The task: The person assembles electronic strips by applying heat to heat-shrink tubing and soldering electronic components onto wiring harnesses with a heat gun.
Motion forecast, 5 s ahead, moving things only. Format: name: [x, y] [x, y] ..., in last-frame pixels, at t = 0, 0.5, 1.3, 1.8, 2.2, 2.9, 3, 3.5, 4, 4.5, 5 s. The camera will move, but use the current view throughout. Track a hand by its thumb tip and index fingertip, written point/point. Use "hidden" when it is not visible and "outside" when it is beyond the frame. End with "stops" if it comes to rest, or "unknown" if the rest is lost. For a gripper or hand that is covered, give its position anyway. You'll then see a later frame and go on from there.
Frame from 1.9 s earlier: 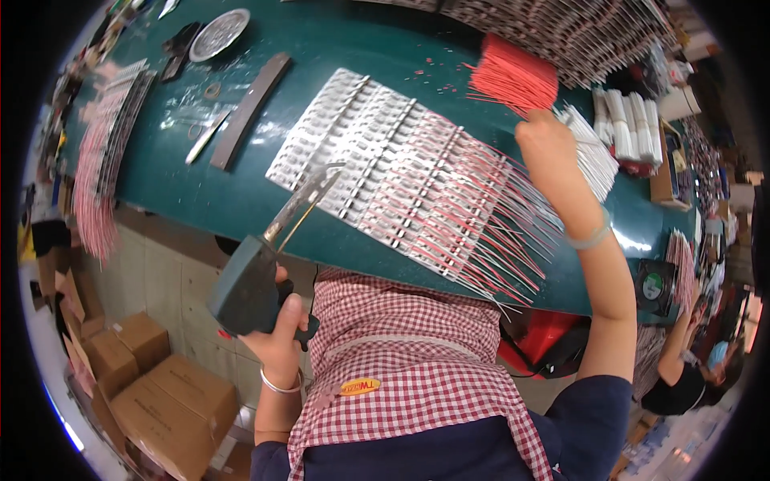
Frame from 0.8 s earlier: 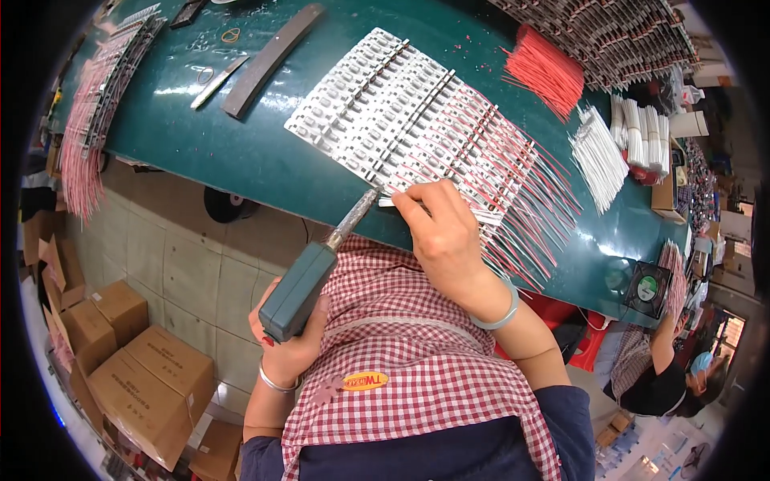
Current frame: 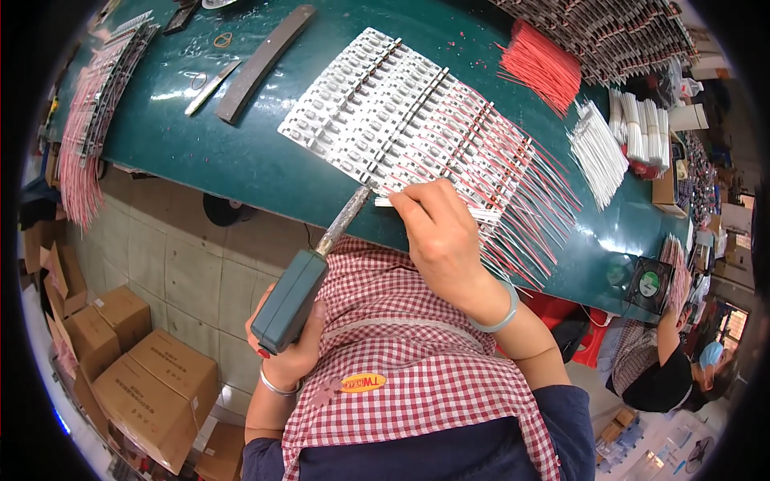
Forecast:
dark green soldering gun: [298, 284] [311, 273] [303, 276] [312, 269] [312, 269] [307, 269] [310, 267] [321, 262] [309, 266] [313, 265] [306, 263]
small bunch of white wires: [385, 202] [389, 194] [391, 188] [394, 183] [393, 184] [401, 176] stops
left hand: [317, 306]/[306, 293] [324, 297]/[315, 283] [321, 299]/[309, 283] [326, 292]/[319, 276] [325, 292]/[319, 279] [325, 291]/[317, 273] [327, 290]/[319, 272] [331, 286]/[326, 270] [327, 287]/[318, 271] [329, 286]/[321, 273] [326, 286]/[316, 266]
right hand: [409, 221]/[399, 197] [412, 215]/[403, 190] [414, 213]/[406, 186] [416, 207]/[408, 180] [416, 208]/[408, 181] [421, 197]/[416, 174] stops

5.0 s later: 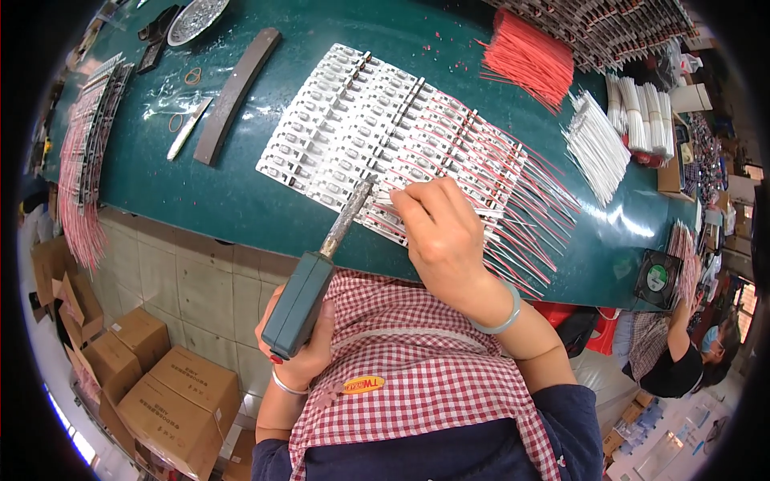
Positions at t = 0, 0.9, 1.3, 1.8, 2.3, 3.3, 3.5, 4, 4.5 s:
dark green soldering gun: [304, 287] [311, 285] [307, 283] [324, 274] [309, 277] [314, 267] [308, 269] [324, 254] [318, 257]
small bunch of white wires: [385, 197] [387, 187] [392, 183] [394, 179] [393, 180] [397, 171] [396, 171] [403, 160] [401, 161]
left hand: [325, 306]/[314, 289] [329, 299]/[320, 289] [327, 301]/[316, 283] [335, 290]/[327, 277] [329, 292]/[319, 275] [333, 284]/[324, 272] [331, 283]/[318, 266] [336, 278]/[327, 261] [334, 278]/[327, 265]
right hand: [409, 218]/[401, 195] [412, 210]/[404, 185] [417, 209]/[408, 183] [417, 203]/[409, 176] [418, 205]/[411, 178] [424, 193]/[412, 166] [422, 195]/[414, 168] [429, 185]/[418, 158] [428, 185]/[415, 158]

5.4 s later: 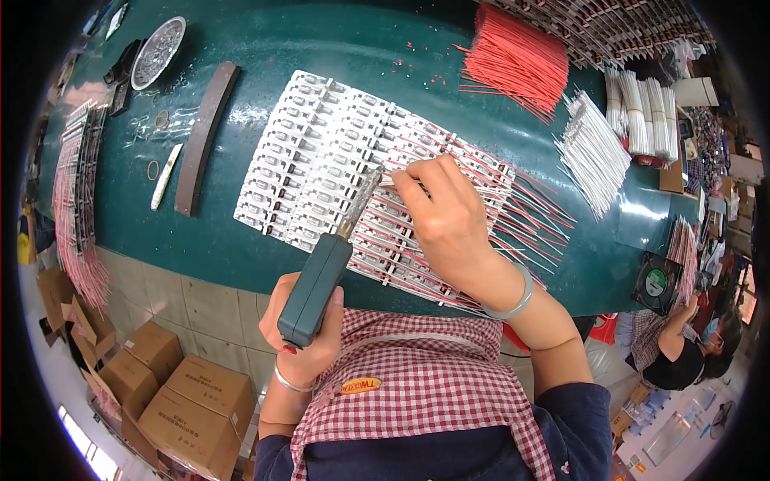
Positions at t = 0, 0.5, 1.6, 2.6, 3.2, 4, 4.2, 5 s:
dark green soldering gun: [321, 272] [298, 288] [314, 266] [324, 249] [302, 257] [327, 235] [287, 266] [315, 238]
small bunch of white wires: [387, 178] [386, 181] [392, 168] [398, 161] [400, 160] [405, 148] stops
left hand: [336, 293]/[325, 282] [322, 306]/[307, 288] [331, 289]/[321, 275] [337, 273]/[328, 261] [324, 284]/[309, 263] [342, 263]/[331, 250] [323, 287]/[316, 271] [334, 268]/[321, 245]
right hand: [416, 199]/[400, 176] [413, 204]/[404, 180] [415, 192]/[409, 168] [423, 185]/[415, 158] [425, 186]/[418, 159] [429, 172]/[417, 146] [427, 172]/[418, 145] [425, 172]/[423, 149]

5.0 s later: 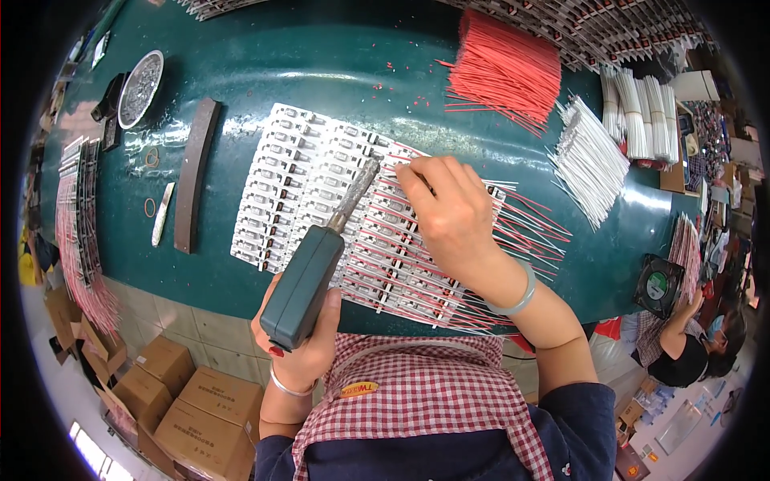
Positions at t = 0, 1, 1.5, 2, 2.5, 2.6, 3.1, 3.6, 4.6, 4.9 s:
dark green soldering gun: [309, 268] [299, 269] [315, 254] [325, 250] hidden [79, 422] [87, 433] [168, 283] [173, 273] [175, 286]
small bunch of white wires: hidden hidden hidden hidden hidden hidden hidden hidden [547, 132] [546, 107]
left hand: [329, 295]/[315, 275] [328, 296]/[311, 275] [333, 281]/[321, 260] [338, 273]/[329, 263] [98, 344]/[82, 332] unknown
right hand: [414, 195]/[409, 173] [412, 197]/[406, 175] [418, 183]/[410, 161] [418, 181]/[410, 159] [419, 179]/[412, 159] [420, 178]/[413, 159] [422, 170]/[409, 157] [563, 180]/[564, 174] [562, 153]/[562, 144] [479, 128]/[477, 127]

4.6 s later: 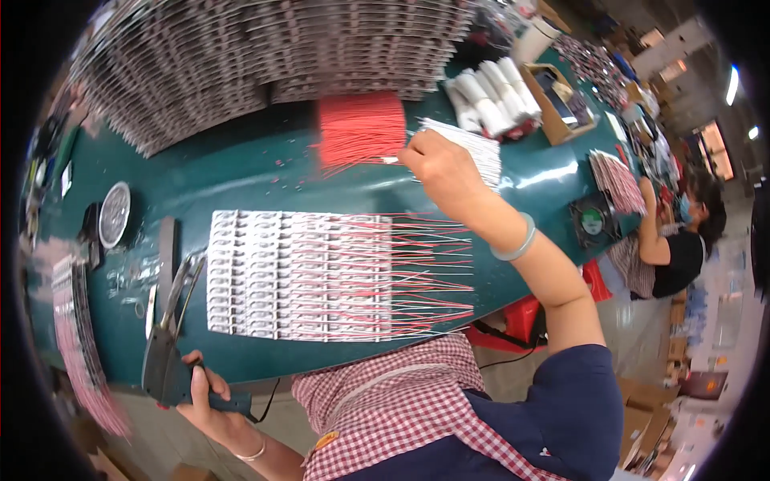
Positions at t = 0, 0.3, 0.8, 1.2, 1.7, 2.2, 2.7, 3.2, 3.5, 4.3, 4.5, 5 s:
dark green soldering gun: [164, 355] [166, 362] [198, 328] [224, 306] [228, 301] [225, 313] [226, 316] [229, 314] [230, 311] [223, 335] [229, 332] [231, 324]
small bunch of white wires: [393, 160] [388, 142] [324, 207] [259, 228] [257, 228] [258, 229] [254, 238] [253, 237] [253, 237] [254, 245] stops
left hand: [193, 369]/[188, 354] [199, 372]/[179, 353] [221, 341]/[200, 331] [244, 323]/[227, 313] [246, 317]/[234, 313] [247, 328]/[233, 320] [246, 331]/[231, 322] [246, 329]/[234, 321] [246, 328]/[233, 321] [247, 346]/[231, 339] [251, 346]/[237, 339] [248, 338]/[236, 332]
right hand: [414, 168]/[409, 161] [350, 185]/[348, 185] [279, 227]/[260, 220] [284, 230]/[264, 220] [281, 235]/[262, 221] [281, 236]/[264, 220] [277, 244]/[259, 230] [275, 244]/[258, 230] [275, 245]/[257, 229] [279, 250]/[259, 235] [283, 247]/[260, 238] [280, 252]/[260, 236]

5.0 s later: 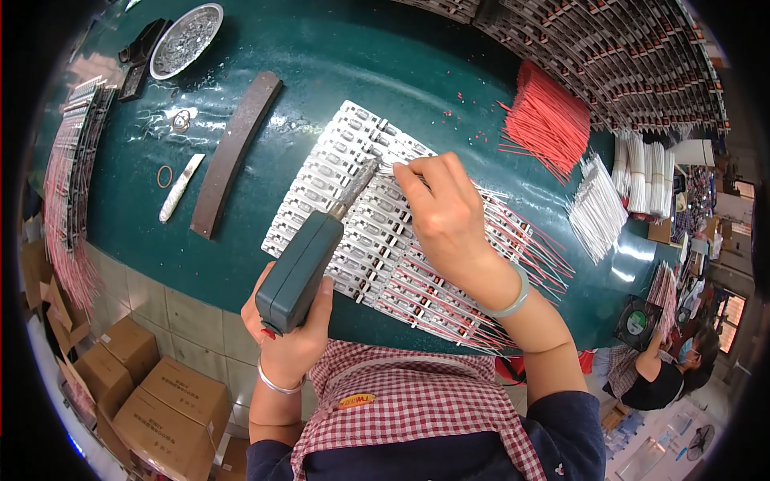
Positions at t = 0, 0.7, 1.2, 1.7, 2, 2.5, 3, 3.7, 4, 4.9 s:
dark green soldering gun: [308, 253] [288, 267] [302, 264] [282, 276] [288, 280] [299, 275] [273, 286] [296, 285] [275, 294] [289, 294]
small bunch of white wires: [389, 171] [381, 179] [379, 179] [380, 179] [374, 191] [373, 190] [371, 195] [369, 200] [368, 201] [364, 210]
left hand: [323, 281]/[311, 268] [314, 294]/[297, 278] [319, 294]/[307, 279] [310, 301]/[294, 286] [311, 304]/[294, 289] [315, 300]/[303, 291] [303, 310]/[285, 296] [311, 310]/[298, 300] [300, 318]/[282, 298] [307, 319]/[294, 310]
right hand: [414, 197]/[404, 165] [413, 200]/[397, 177] [403, 205]/[394, 176] [405, 202]/[396, 177] [400, 214]/[389, 187] [396, 213]/[388, 189] [397, 217]/[387, 192] [393, 224]/[383, 198] [394, 224]/[385, 198] [392, 228]/[374, 208]

